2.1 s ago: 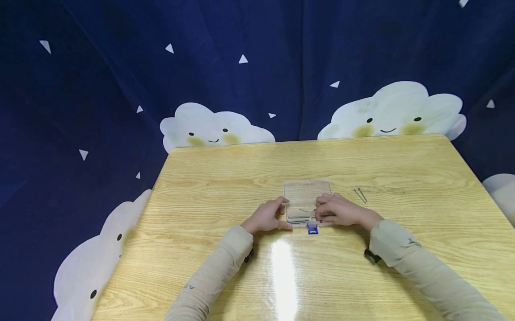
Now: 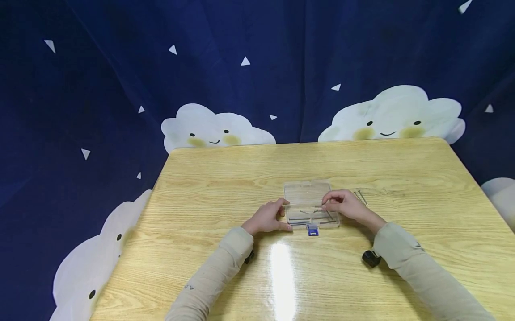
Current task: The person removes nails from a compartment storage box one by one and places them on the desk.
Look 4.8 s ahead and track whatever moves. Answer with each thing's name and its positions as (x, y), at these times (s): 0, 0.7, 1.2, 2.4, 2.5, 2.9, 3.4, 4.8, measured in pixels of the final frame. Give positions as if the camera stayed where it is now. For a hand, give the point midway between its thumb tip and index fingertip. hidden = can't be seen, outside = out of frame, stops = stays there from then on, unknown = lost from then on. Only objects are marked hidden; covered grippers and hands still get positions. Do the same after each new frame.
long metal nail: (329, 215) (338, 210) (349, 206) (366, 199) (367, 199) (367, 199) (368, 198) hidden
right hand: (325, 205) (337, 199) (346, 195) (363, 190) (364, 190) (365, 190) (365, 189) (361, 192)

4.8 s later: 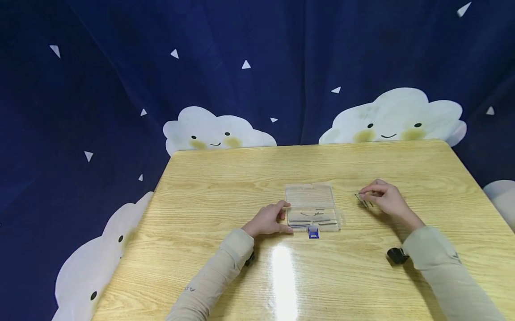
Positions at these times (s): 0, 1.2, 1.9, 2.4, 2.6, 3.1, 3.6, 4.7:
right hand: (361, 194) (340, 209) (329, 219) (323, 224) (322, 224) (320, 224) (319, 225) (320, 219)

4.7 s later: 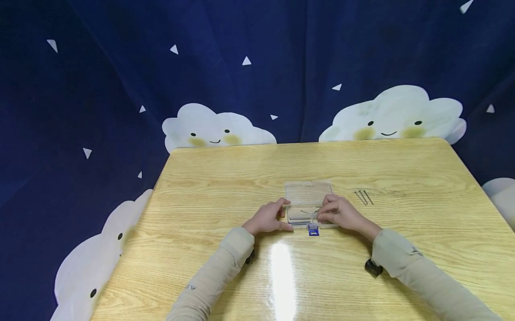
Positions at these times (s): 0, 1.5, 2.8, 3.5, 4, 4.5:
long metal nail: (319, 219) (334, 213) (359, 195) (371, 194) stops
right hand: (320, 217) (332, 202) (361, 185) (372, 183) (374, 185) (369, 188)

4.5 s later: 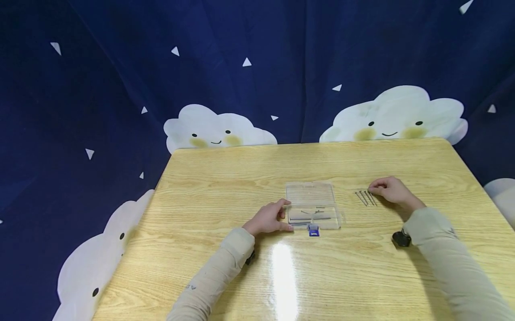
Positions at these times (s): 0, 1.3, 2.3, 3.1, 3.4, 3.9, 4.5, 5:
right hand: (370, 188) (361, 193) (340, 208) (332, 220) (331, 221) (328, 222) (324, 223) (321, 220)

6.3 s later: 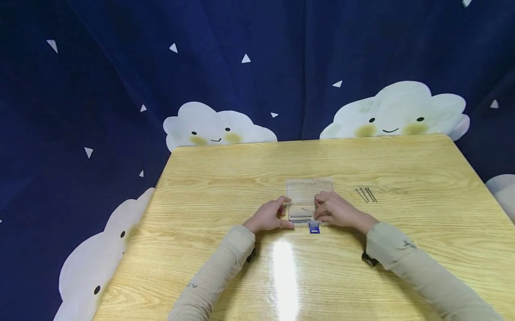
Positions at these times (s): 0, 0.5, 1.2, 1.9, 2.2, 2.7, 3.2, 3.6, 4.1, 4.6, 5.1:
long metal nail: hidden hidden hidden (329, 211) (333, 209) (340, 205) (349, 200) (357, 192) (366, 191) (373, 190) (375, 194)
right hand: (317, 220) (318, 221) (319, 214) (324, 204) (330, 201) (339, 196) (347, 190) (355, 182) (364, 179) (371, 180) (370, 185)

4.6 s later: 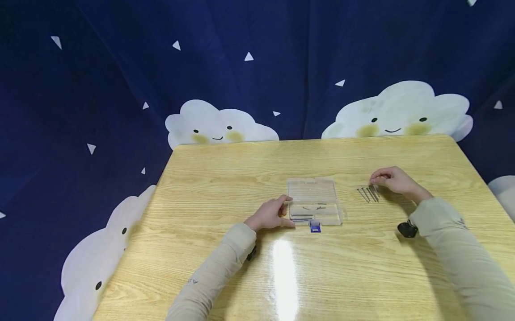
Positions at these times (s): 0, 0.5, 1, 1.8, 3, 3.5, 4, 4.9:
right hand: (373, 180) (372, 185) (371, 181) (356, 184) (328, 196) (318, 203) (309, 208) (299, 218)

